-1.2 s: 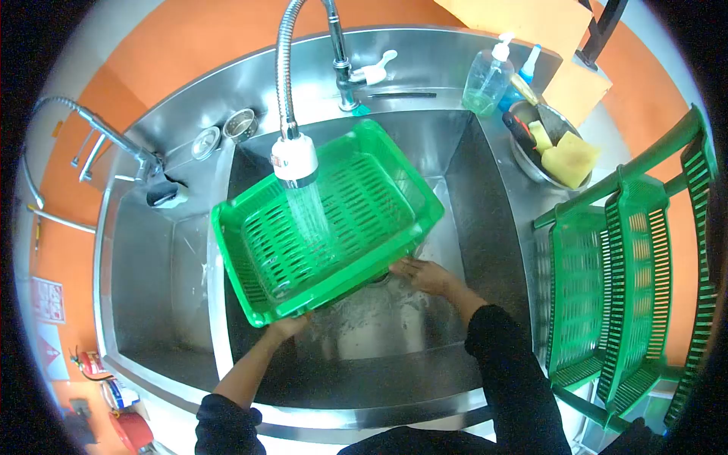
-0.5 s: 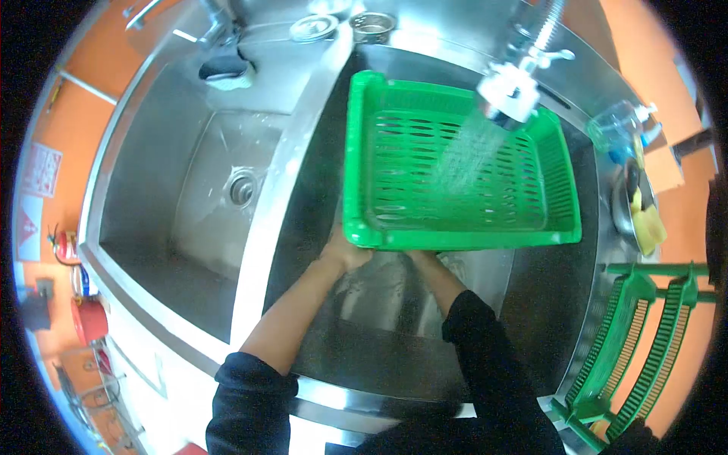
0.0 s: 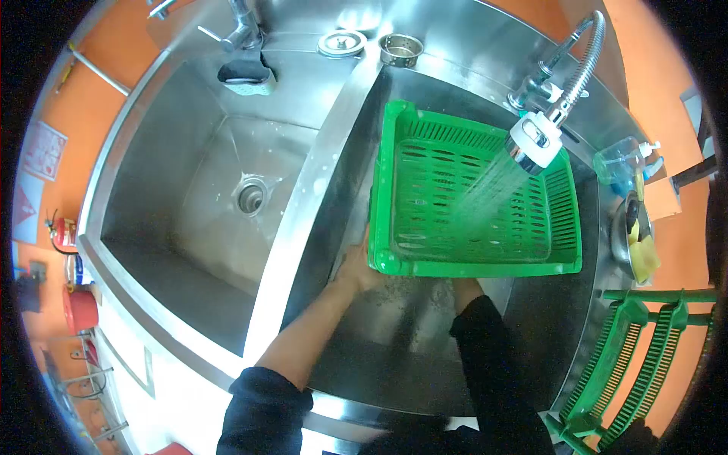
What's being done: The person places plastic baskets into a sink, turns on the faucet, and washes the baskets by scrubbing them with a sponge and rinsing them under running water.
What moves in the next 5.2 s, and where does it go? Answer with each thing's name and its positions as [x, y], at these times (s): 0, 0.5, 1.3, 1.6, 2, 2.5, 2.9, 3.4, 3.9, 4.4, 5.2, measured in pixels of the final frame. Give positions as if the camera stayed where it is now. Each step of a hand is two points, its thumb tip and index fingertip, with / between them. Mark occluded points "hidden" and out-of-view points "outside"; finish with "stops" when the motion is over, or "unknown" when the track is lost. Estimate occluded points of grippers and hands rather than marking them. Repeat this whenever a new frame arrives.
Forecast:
green plastic basket rack: [472, 196] [464, 199] [472, 213] stops
yellow sponge: hidden hidden [414, 302] [370, 306] [380, 300] [378, 296] [381, 273] [430, 298] [435, 309] [432, 310] [408, 305]
left hand: [383, 265]/[380, 223] [377, 262]/[378, 248] [417, 308]/[416, 297] [369, 314]/[361, 299] [370, 312]/[369, 296] [369, 305]/[369, 292] [377, 282]/[381, 270] [446, 318]/[437, 290] [453, 330]/[440, 299] [444, 334]/[440, 302] [403, 323]/[400, 302]

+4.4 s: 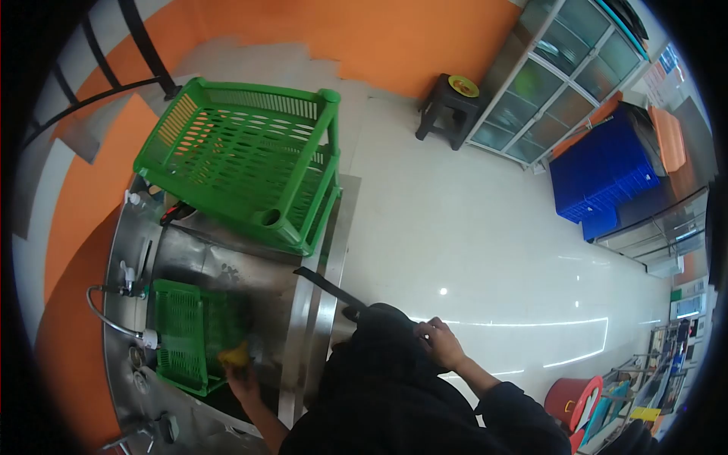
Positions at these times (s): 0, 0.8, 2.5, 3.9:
yellow sponge: [234, 356] [232, 368] hidden [232, 426]
left hand: [228, 364]/[226, 356] [226, 381]/[226, 377] [276, 283]/[279, 272] [238, 444]/[237, 447]
right hand: [417, 336]/[422, 329] [344, 319]/[332, 308] [428, 306]/[431, 305] [118, 279]/[115, 264]

